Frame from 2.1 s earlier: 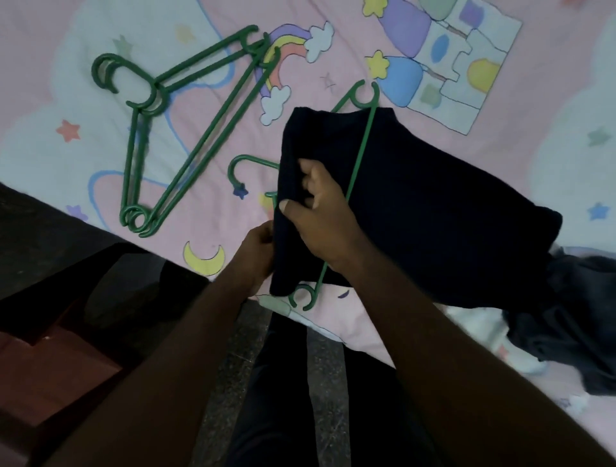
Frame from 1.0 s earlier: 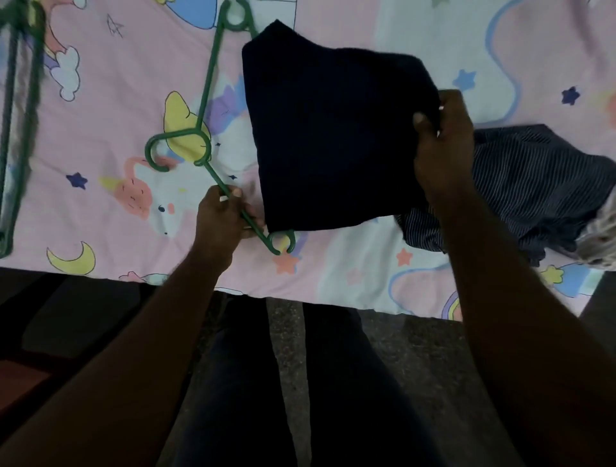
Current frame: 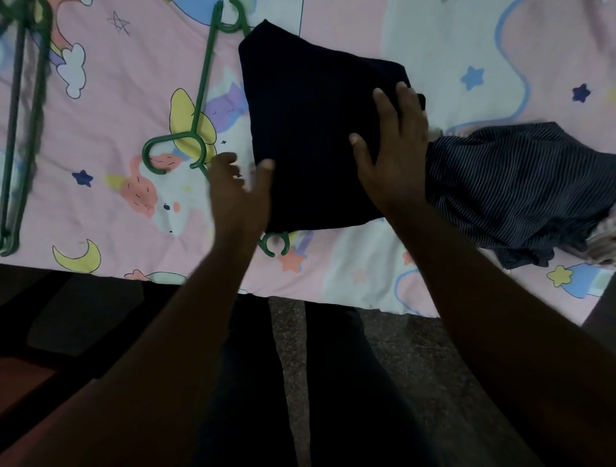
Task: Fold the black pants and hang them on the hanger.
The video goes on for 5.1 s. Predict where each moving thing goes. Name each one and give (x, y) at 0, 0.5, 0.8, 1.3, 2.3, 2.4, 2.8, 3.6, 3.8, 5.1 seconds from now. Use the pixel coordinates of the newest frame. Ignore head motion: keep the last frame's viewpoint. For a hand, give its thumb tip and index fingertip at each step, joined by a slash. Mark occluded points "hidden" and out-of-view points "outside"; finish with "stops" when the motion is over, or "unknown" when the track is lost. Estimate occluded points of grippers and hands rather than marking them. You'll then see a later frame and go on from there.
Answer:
black pants: (325, 133) (299, 139) (292, 149) (300, 147) (312, 153) (311, 152) (306, 160) (307, 165) (313, 164) (303, 146)
green plastic hanger: (204, 143) (178, 139) (170, 151) (172, 151) (181, 147) (179, 143) (179, 143) (179, 143) (179, 143) (173, 175)
left hand: (266, 160)/(236, 158) (269, 178)/(238, 170) (264, 187)/(232, 179) (252, 172)/(235, 174) (265, 182)/(237, 176) (266, 182)/(226, 157) (288, 129)/(263, 87) (288, 70)/(252, 23) (285, 107)/(249, 65) (257, 266)/(227, 221)
right hand: (359, 132)/(384, 95) (324, 156)/(343, 122) (321, 160)/(339, 126) (364, 81)/(376, 97) (388, 141)/(396, 153) (383, 133)/(402, 124) (332, 133)/(355, 99) (334, 141)/(354, 105) (358, 106)/(371, 75) (298, 204)/(307, 162)

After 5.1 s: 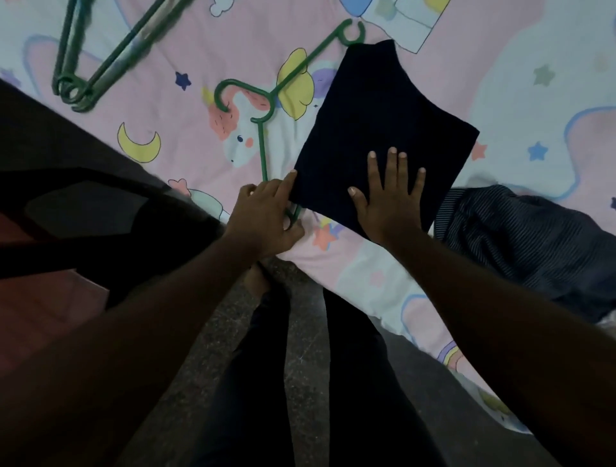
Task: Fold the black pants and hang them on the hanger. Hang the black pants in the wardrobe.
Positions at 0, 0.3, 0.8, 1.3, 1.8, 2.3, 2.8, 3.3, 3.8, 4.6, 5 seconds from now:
black pants: (383, 140) (390, 146) (378, 149) (282, 221) hidden hidden hidden hidden hidden hidden hidden
green plastic hanger: (275, 104) (280, 105) (282, 106) (46, 68) hidden hidden hidden hidden hidden hidden hidden
left hand: (302, 221)/(289, 172) (340, 146)/(312, 128) (342, 176)/(323, 160) (216, 290)/(172, 259) unknown
right hand: (354, 188)/(376, 157) (371, 155)/(390, 118) (379, 187)/(398, 153) (345, 159)/(403, 63) unknown

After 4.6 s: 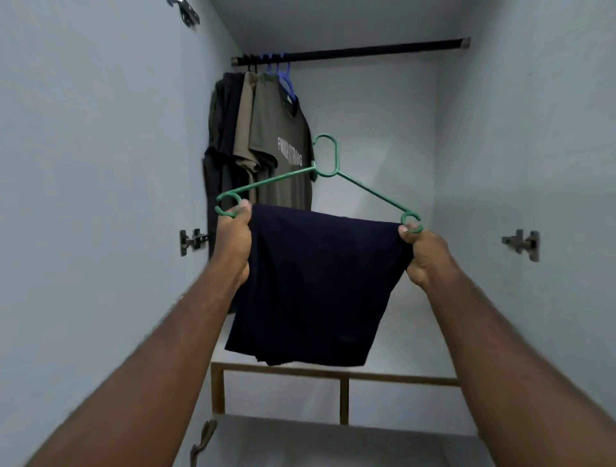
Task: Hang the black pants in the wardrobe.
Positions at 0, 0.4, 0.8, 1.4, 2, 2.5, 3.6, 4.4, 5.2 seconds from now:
black pants: (316, 284) (309, 213) (313, 184) (307, 159) (311, 139) (311, 144) (333, 152) (335, 151) (326, 153)
green plastic hanger: (327, 177) (318, 121) (318, 108) (327, 110) (327, 93) (327, 100) (347, 119) stops
left hand: (247, 205)/(255, 209) (250, 152)/(253, 156) (265, 116)/(255, 99) (291, 92)/(282, 79) (297, 68)/(289, 53) (298, 81)/(292, 68) (311, 168)/(299, 160) (320, 149)/(319, 143) (316, 152)/(305, 139)
right hand: (394, 233)/(398, 225) (370, 174)/(380, 167) (352, 151)/(353, 153) (325, 144)/(327, 148) (322, 123)/(328, 127) (316, 128)/(318, 133) (336, 151)/(337, 143) (327, 169)/(324, 152) (328, 161)/(322, 166)

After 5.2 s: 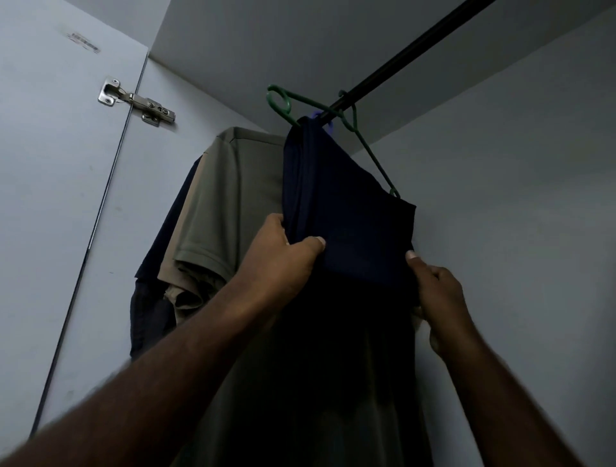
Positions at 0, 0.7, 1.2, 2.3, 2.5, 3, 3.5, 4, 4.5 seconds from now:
black pants: (348, 231) (349, 221) (349, 251) (320, 259) (329, 237) (307, 237) (283, 243) (283, 243) hidden
green plastic hanger: (345, 125) (345, 125) (342, 130) (334, 142) (337, 140) (337, 140) (337, 140) hidden hidden
left hand: (324, 235)/(301, 213) (318, 241)/(278, 195) (290, 116)/(291, 143) (334, 182)/(332, 166) (336, 253)/(329, 227) (302, 295)/(310, 289) (310, 428)/(322, 394) unknown
right hand: (408, 252)/(404, 267) (397, 240)/(416, 226) (326, 160)/(328, 151) (320, 186)/(329, 184) (342, 222)/(359, 217) (348, 288)/(364, 274) (349, 425)/(378, 393) unknown

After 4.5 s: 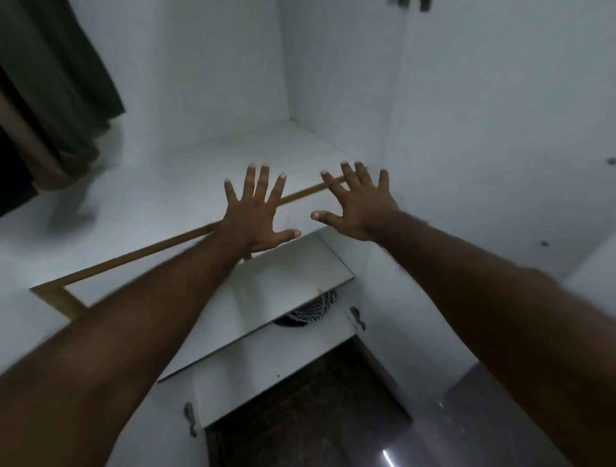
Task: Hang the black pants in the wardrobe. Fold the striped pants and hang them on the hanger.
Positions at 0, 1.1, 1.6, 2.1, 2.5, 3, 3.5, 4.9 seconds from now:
left hand: (302, 230)/(281, 175) outside unknown

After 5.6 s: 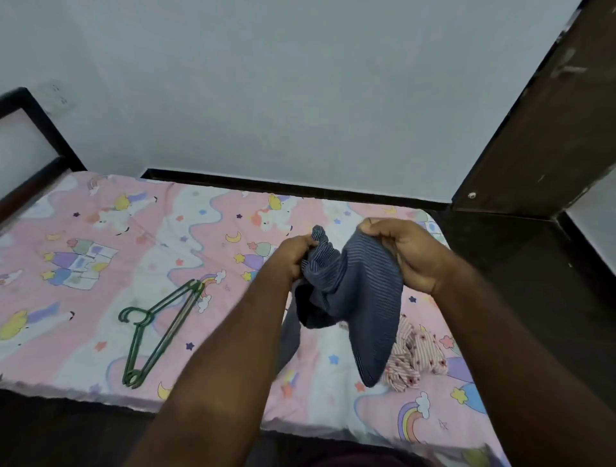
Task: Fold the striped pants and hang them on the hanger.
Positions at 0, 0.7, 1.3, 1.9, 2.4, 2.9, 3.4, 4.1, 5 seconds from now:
dark striped pants: (348, 294) (315, 299) (304, 310) (297, 303) (299, 300) (308, 251) (291, 210) (265, 91) (258, 210)
left hand: (316, 246)/(323, 246) (277, 267)/(267, 234) (297, 248)/(285, 231) (302, 208)/(298, 210) (298, 208)/(287, 207) (224, 267)/(227, 258) (179, 124)/(140, 125) outside (98, 33)/(107, 39)
right hand: (361, 231)/(362, 239) (301, 245)/(310, 249) (299, 195)/(306, 206) (322, 198)/(319, 197) (316, 180)/(316, 165) (377, 119)/(379, 112) (402, 60)/(422, 74) outside (329, 23)/(340, 22)

